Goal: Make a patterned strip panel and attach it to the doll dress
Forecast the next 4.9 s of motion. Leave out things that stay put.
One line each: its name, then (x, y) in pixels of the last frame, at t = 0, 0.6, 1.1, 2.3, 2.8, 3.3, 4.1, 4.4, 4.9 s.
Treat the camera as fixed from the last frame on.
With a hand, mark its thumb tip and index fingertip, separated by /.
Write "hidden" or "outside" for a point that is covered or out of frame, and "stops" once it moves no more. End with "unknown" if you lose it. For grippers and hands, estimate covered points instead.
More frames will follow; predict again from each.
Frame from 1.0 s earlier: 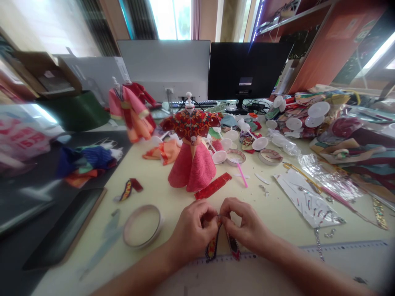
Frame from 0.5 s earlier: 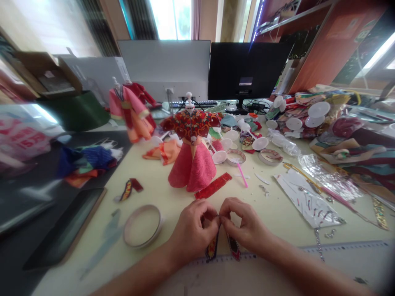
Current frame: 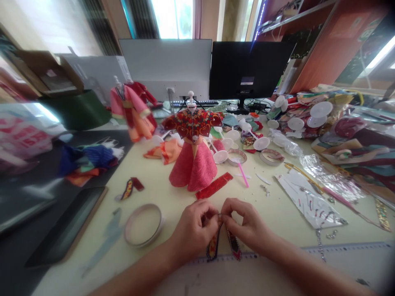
left hand: (215, 217)/(216, 222) (218, 212)/(216, 219) (218, 214)/(217, 220) (221, 213)/(219, 219) (221, 215)/(220, 219) (219, 218)/(217, 223) (217, 210)/(215, 217) (214, 208)/(214, 210) (216, 210)/(221, 211)
right hand: (227, 217)/(229, 224) (229, 208)/(230, 211) (227, 214)/(222, 215) (226, 211)/(230, 220) (223, 210)/(227, 219) (222, 214)/(228, 224) (223, 212)/(225, 220) stops

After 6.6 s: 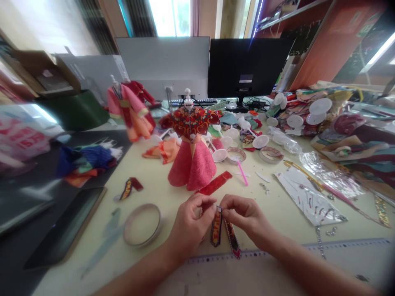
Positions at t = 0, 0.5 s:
left hand: (216, 206)/(218, 205) (218, 209)/(215, 217)

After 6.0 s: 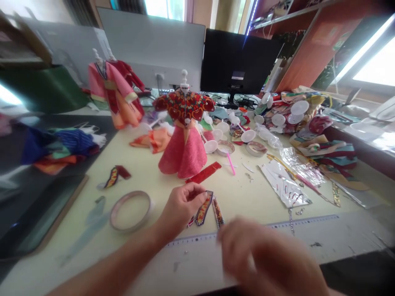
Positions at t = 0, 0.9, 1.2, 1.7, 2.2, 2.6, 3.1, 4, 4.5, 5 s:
left hand: (209, 193)/(207, 197) (208, 199)/(205, 204) (206, 201)/(206, 207) (208, 197)/(207, 204) stops

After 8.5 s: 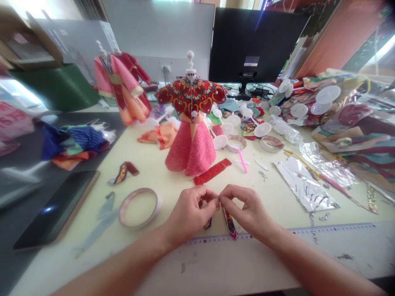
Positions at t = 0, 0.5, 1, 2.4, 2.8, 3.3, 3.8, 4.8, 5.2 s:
left hand: (217, 200)/(219, 204) (217, 200)/(219, 204) (218, 198)/(219, 202) (219, 196)/(216, 200) (219, 196)/(216, 203) (219, 200)/(218, 207) (217, 196)/(215, 206) (215, 201)/(213, 211) (216, 195)/(212, 207)
right hand: (223, 199)/(222, 208) (224, 199)/(223, 208) (224, 202)/(222, 208) (227, 191)/(226, 201) (221, 197)/(225, 206) (222, 200)/(226, 207) (221, 199)/(224, 204) (225, 204)/(225, 210) (222, 199)/(223, 205)

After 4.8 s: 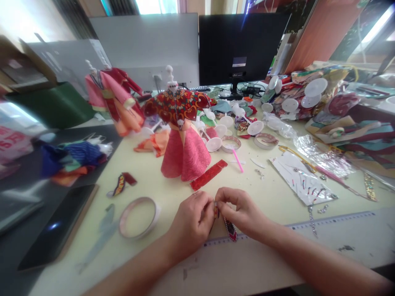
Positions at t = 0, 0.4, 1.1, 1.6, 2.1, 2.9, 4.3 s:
patterned embroidered fabric strip: (218, 213) (215, 209) (215, 206) (215, 210) (214, 210) (215, 208) (219, 228)
left hand: (211, 204)/(210, 215) (211, 199)/(209, 211) (208, 197)/(211, 197) (209, 198)/(213, 201) (208, 197)/(211, 202) (207, 197)/(209, 206) (203, 210)/(207, 217)
right hand: (222, 206)/(221, 213) (218, 202)/(218, 208) (217, 197)/(219, 202) (217, 199)/(218, 206) (216, 200)/(217, 206) (215, 198)/(219, 204) (221, 219)/(227, 224)

